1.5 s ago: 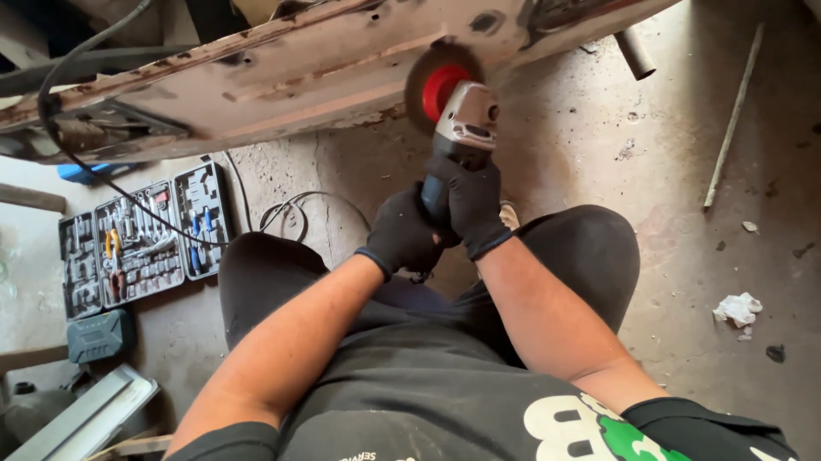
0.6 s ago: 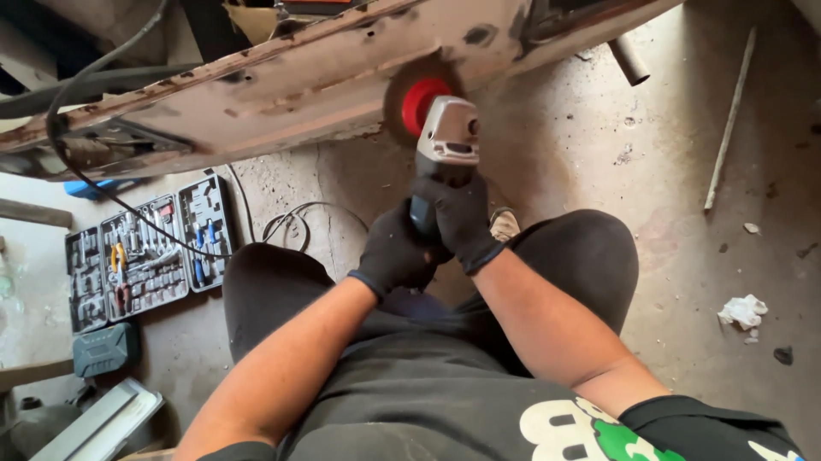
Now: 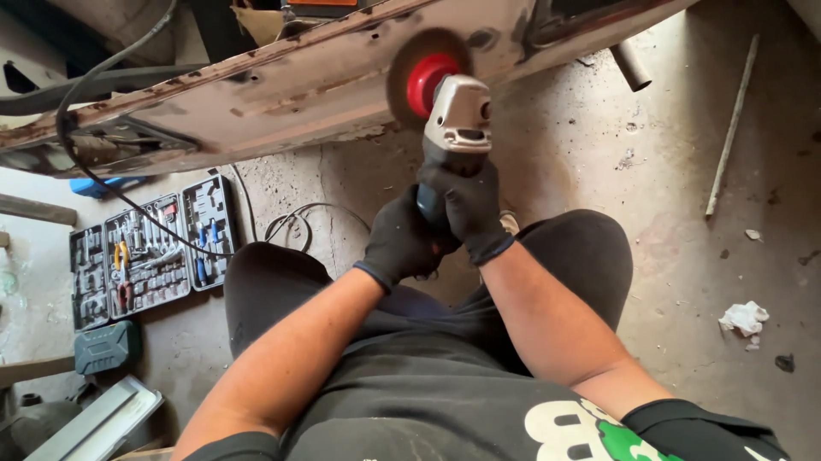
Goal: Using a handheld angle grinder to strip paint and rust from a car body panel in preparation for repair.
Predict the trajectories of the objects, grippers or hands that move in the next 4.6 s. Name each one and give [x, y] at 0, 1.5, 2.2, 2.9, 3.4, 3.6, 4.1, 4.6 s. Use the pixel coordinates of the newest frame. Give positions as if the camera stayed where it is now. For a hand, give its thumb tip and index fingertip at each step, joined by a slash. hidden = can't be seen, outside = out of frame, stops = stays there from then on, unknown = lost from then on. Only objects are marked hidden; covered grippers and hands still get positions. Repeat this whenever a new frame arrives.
angle grinder with red wire cup brush: [457, 133] [465, 131] [468, 126] [467, 131] [387, 185] [395, 179] [441, 156] [423, 167]
left hand: [445, 238]/[427, 200] [449, 228]/[436, 200] [448, 224]/[437, 194] [449, 228]/[439, 193] [434, 276]/[403, 258] [426, 272]/[395, 246] [443, 261]/[424, 226] [418, 269]/[401, 228]
right hand: [424, 167]/[435, 156] [426, 163]/[447, 154] [433, 151]/[451, 146] [438, 167]/[447, 148] [364, 236]/[384, 193] [367, 225]/[387, 194] [421, 191]/[427, 179] [401, 209]/[399, 190]

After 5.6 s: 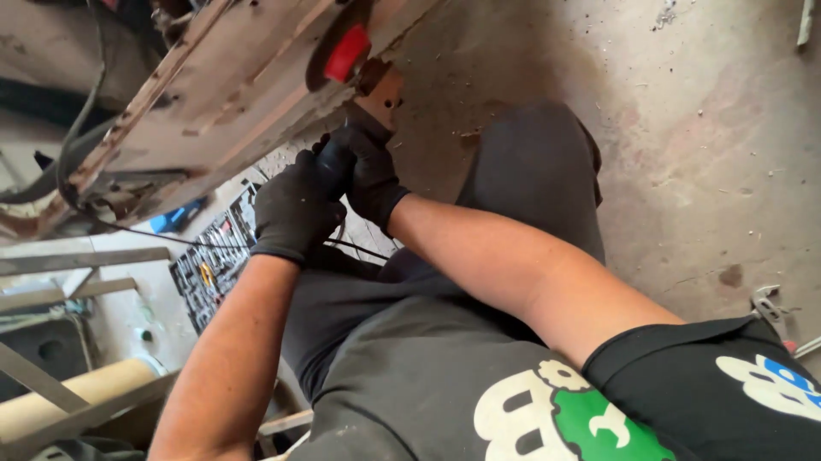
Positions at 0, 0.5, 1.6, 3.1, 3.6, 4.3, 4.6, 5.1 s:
angle grinder with red wire cup brush: [367, 110] [366, 116] [371, 121] [376, 120] [379, 117] [361, 164] [369, 163] [343, 166]
left hand: [332, 215]/[308, 173] [321, 202]/[305, 164] [325, 198]/[312, 169] [330, 185]/[316, 161] [339, 191]/[323, 159] [352, 260]/[327, 232] [365, 268]/[337, 230] [379, 272]/[335, 216]
right hand: [338, 139]/[331, 144] [332, 132]/[330, 130] [338, 148]/[332, 147] [335, 161]/[328, 157] [341, 158]/[333, 155] [331, 198]/[341, 198] [350, 193]/[347, 196] [353, 238]/[335, 185]

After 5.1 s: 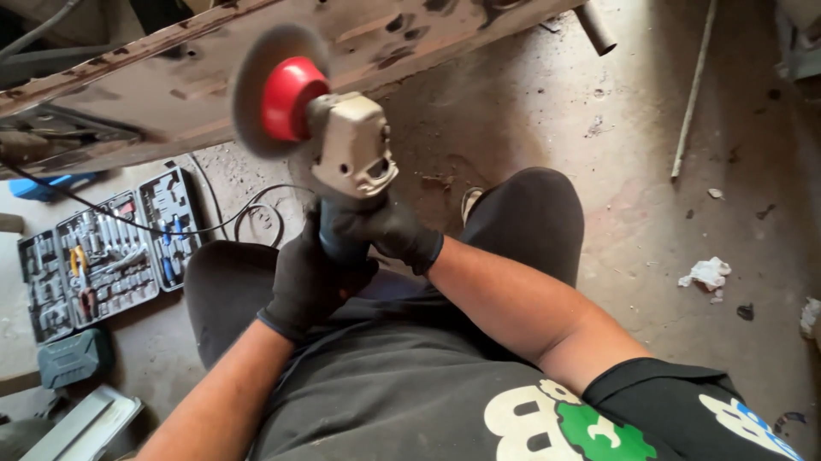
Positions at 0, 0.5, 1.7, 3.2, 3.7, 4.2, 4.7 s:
angle grinder with red wire cup brush: [349, 164] [336, 168] [452, 62] [464, 56] [434, 78] [437, 90] [449, 74]
left hand: [356, 276]/[323, 211] [379, 279]/[338, 223] [404, 191]/[379, 141] [403, 191]/[379, 138] [381, 206]/[361, 155] [393, 218]/[367, 151] [390, 195]/[366, 151]
right hand: [348, 236]/[339, 180] [328, 228]/[323, 162] [436, 106]/[405, 88] [432, 94]/[398, 85] [406, 122]/[401, 104] [413, 134]/[408, 104] [423, 110]/[407, 81]

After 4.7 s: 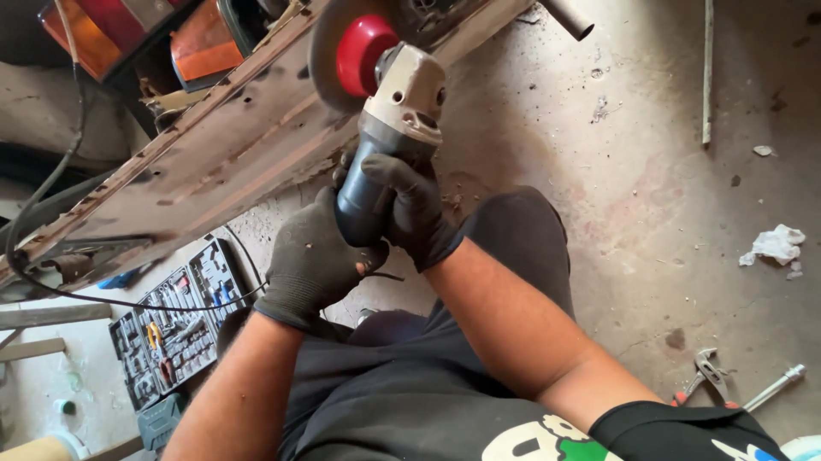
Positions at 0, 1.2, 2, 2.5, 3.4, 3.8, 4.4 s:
left hand: [369, 248]/[342, 208] [374, 246]/[342, 210] [383, 256]/[338, 181] [380, 249]/[348, 207] [375, 244]/[346, 202] [378, 262]/[340, 196] [386, 244]/[354, 208]
right hand: [374, 168]/[356, 142] [384, 170]/[354, 154] [386, 170]/[357, 152] [390, 167]/[363, 154] stops

